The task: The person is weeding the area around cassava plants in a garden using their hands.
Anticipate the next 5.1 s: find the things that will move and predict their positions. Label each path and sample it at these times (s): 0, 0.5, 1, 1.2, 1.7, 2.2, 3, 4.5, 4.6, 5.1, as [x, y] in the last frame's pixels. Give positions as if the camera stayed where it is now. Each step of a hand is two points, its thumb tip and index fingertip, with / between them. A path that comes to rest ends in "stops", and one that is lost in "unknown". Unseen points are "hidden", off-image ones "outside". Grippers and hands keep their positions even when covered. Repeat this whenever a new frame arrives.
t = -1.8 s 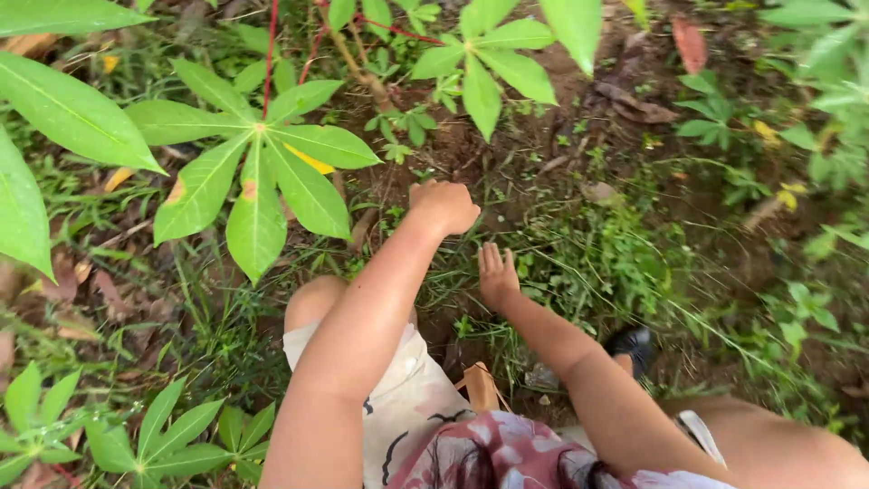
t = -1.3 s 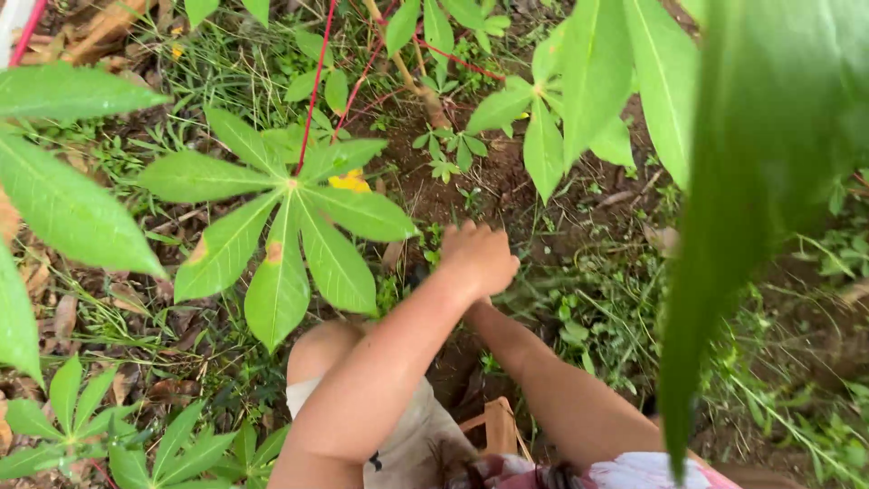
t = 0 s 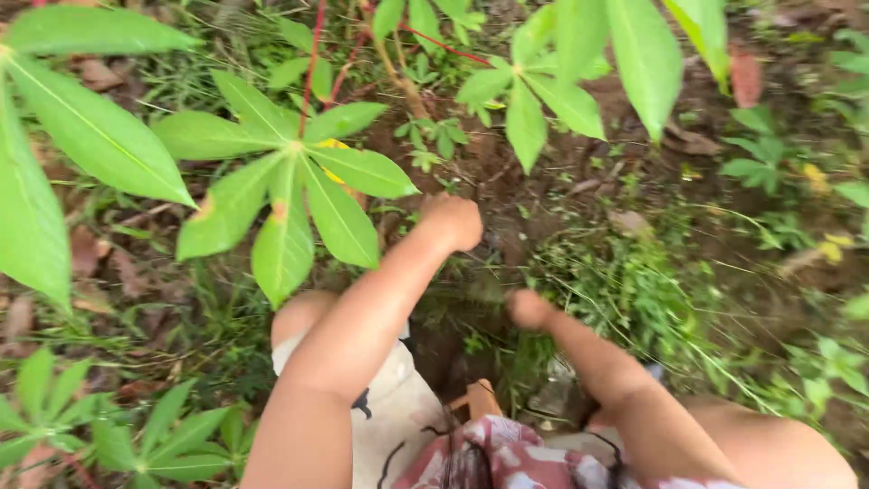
handful of thin grass: [496, 295] [598, 237] hidden hidden hidden hidden hidden hidden hidden hidden
tuft of grass: hidden hidden hidden [526, 316] [557, 332] [648, 245] [715, 269] hidden hidden hidden
left hand: [467, 226]/[464, 217] [518, 242]/[511, 231] [540, 261]/[525, 245] [517, 276]/[504, 259] [509, 272]/[504, 255] [549, 267]/[541, 250] [575, 285]/[571, 258] outside/[715, 487] outside outside
right hand: [512, 311]/[510, 306] [631, 252]/[650, 229] [501, 374]/[500, 326] [521, 349]/[526, 318] [543, 351]/[543, 351] [667, 284]/[669, 272] [720, 289]/[743, 287] outside outside outside

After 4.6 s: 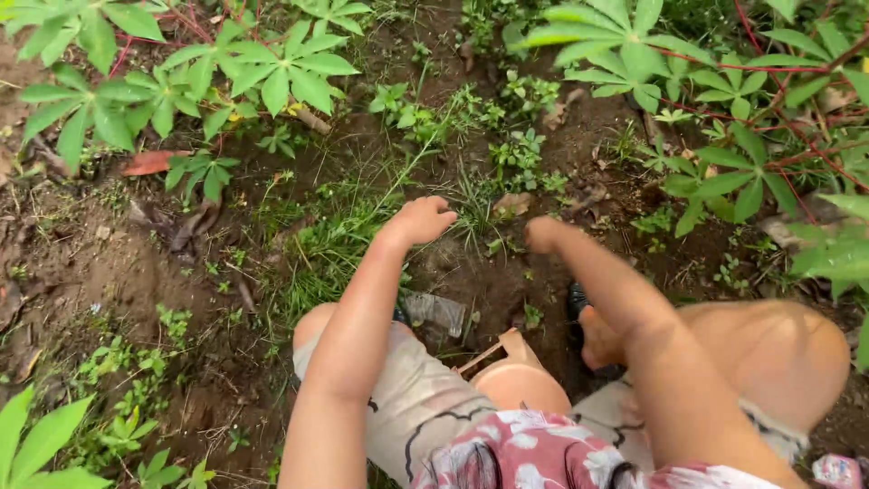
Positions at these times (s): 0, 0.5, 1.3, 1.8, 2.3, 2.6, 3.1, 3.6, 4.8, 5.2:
long-bladed grass clump: [478, 215] [478, 215] [504, 201] [500, 219] [514, 192] [509, 193] [525, 202] [540, 191] [490, 144] [470, 132]
left hand: [454, 218]/[447, 210] [464, 136]/[447, 125] [458, 158]/[438, 147] [455, 149]/[437, 139] [465, 159]/[448, 150] [472, 166]/[453, 160] [496, 170]/[478, 161] [489, 149]/[473, 142] [435, 73]/[427, 74] [401, 96]/[387, 100]
right hand: [526, 244]/[528, 238] [483, 233]/[476, 218] [506, 214]/[510, 213] [518, 228]/[518, 224] [499, 180]/[504, 175] [516, 191]/[513, 184] [524, 189]/[528, 188] [553, 168]/[558, 184] [472, 164]/[468, 150] [451, 151]/[455, 153]

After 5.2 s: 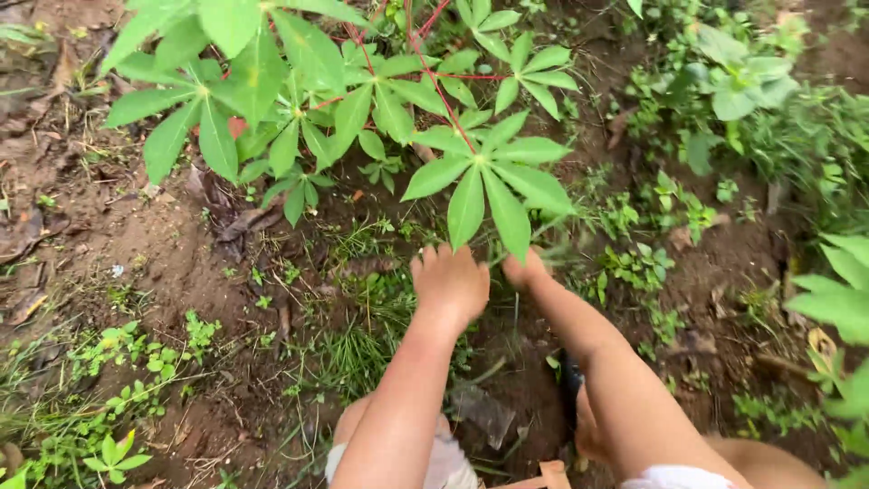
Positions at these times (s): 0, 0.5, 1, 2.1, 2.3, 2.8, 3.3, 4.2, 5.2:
bunch of grass and small weeds: [611, 215] [567, 201] [568, 205] [584, 235] [588, 246] [597, 252] [527, 218] [528, 159] hidden
bunch of leafy weeds: [638, 265] [638, 265] [638, 265] [638, 265] [638, 265] [638, 265] [638, 265] [638, 265] [631, 243]
left hand: [483, 265]/[460, 250] [479, 272]/[470, 251] [440, 299]/[430, 274] [476, 325]/[461, 291] [466, 327]/[449, 294] [461, 327]/[444, 296] [463, 331]/[443, 297] [454, 304]/[423, 280] [502, 326]/[482, 314]
right hand: [502, 268]/[506, 268] [515, 201]/[521, 195] [529, 216]/[533, 216] [543, 226]/[545, 223] [546, 228]/[548, 231] [554, 258]/[547, 262] [467, 231]/[465, 229] [486, 175]/[487, 179] [620, 244]/[624, 245]

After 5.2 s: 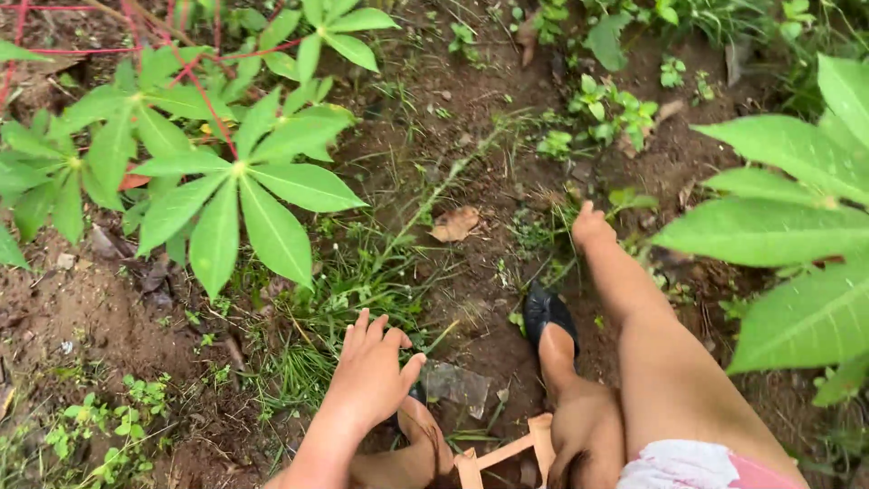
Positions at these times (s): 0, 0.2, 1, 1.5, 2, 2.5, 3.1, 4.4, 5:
bunch of leafy weeds: [591, 211] [593, 219] [616, 219] [614, 265] [590, 232] [589, 240] [597, 290] [670, 109] [649, 105]
left hand: [419, 358]/[402, 342] [422, 353]/[404, 332] [425, 357]/[407, 326] [420, 358]/[403, 326] [422, 346]/[407, 315] [412, 326]/[396, 279] [436, 329]/[424, 277] [546, 172]/[541, 140] [538, 172]/[531, 137]
right hand: [584, 207]/[592, 206] [583, 221]/[584, 220] [618, 236]/[619, 225] [608, 273]/[610, 269] [560, 207]/[563, 210] [559, 256]/[555, 251] [572, 310]/[566, 304] [637, 94]/[650, 85] [629, 127]/[615, 114]

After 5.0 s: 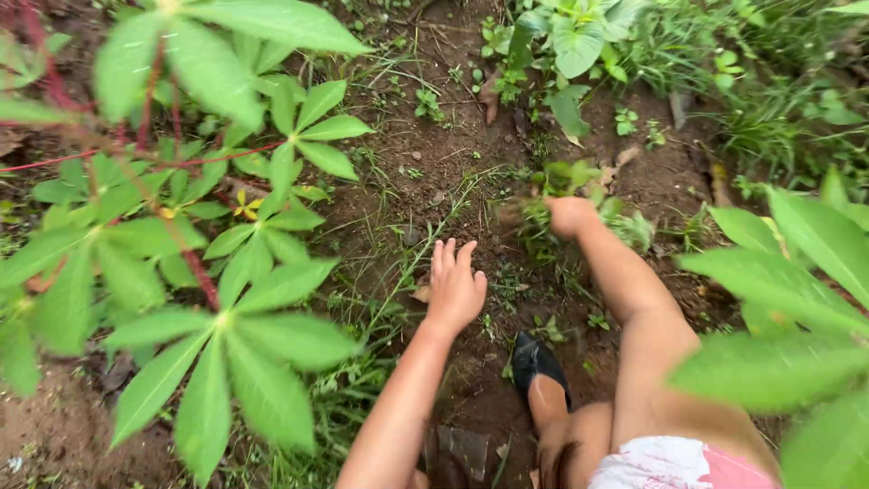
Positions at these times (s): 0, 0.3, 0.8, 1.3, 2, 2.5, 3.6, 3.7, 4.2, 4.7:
cassava plant with red leaf stalks: [156, 190] [156, 190] [156, 190] [156, 190] [156, 190] [156, 190] [156, 190] [156, 190] [156, 190] [18, 222]
bunch of leafy weeds: [570, 206] [537, 220] [305, 417] hidden hidden hidden hidden hidden hidden hidden
left hand: [478, 274]/[469, 242] [445, 307]/[433, 276] [337, 445]/[297, 393] outside/[317, 437] outside/[352, 425] [427, 298]/[413, 267] [282, 103]/[249, 82] [262, 110]/[228, 87] [247, 106]/[221, 85] [187, 141]/[169, 125]
right hand: [561, 218]/[548, 206] [513, 249]/[503, 233] [307, 437]/[290, 395] [446, 414]/[429, 386] [545, 425]/[530, 399] [493, 294]/[481, 276] [422, 150]/[417, 127] [416, 148]/[414, 131] [310, 178]/[288, 168] [352, 175]/[354, 169]

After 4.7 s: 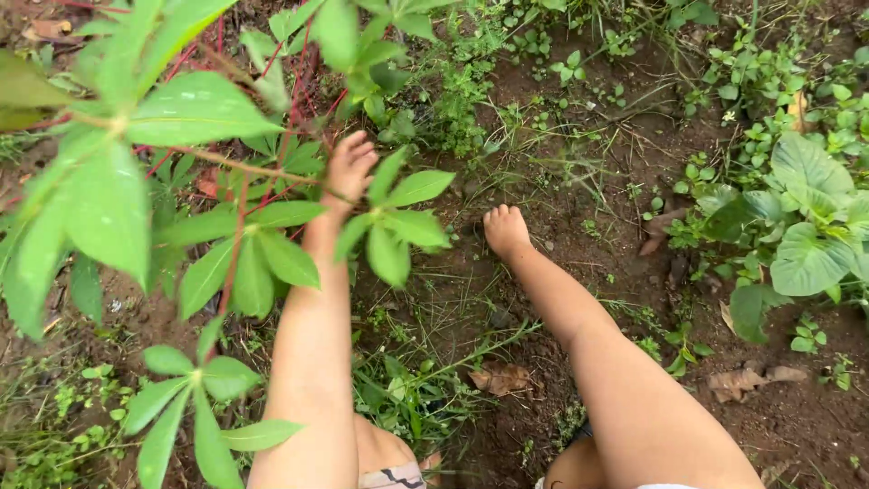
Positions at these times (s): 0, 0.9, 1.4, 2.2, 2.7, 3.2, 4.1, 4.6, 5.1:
cassava plant with red leaf stalks: [217, 163] [169, 188] [145, 186] [119, 182] [134, 181] [143, 184] [150, 182] [129, 183] [120, 163]
small grass clump with muddy roots: [523, 183] [531, 201] hidden hidden hidden hidden hidden hidden hidden
weed scraps with curved brown stem: hidden hidden hidden hidden [471, 201] [474, 277] [434, 234] [447, 259] [481, 180]
left hand: [372, 154]/[362, 133] [328, 153]/[332, 137] [328, 151]/[339, 137] [324, 144]/[336, 132] [323, 139]/[335, 128] [325, 140]/[337, 131] [336, 141]/[348, 129] [326, 139]/[340, 134] [326, 138]/[339, 129]
right hand: [490, 226]/[493, 219] [540, 215]/[536, 212] [471, 197]/[475, 192] [485, 204]/[488, 199] [483, 198]/[486, 195] [470, 258]/[486, 255] [438, 223]/[439, 218] [445, 245]/[453, 238] [485, 146]/[502, 124]

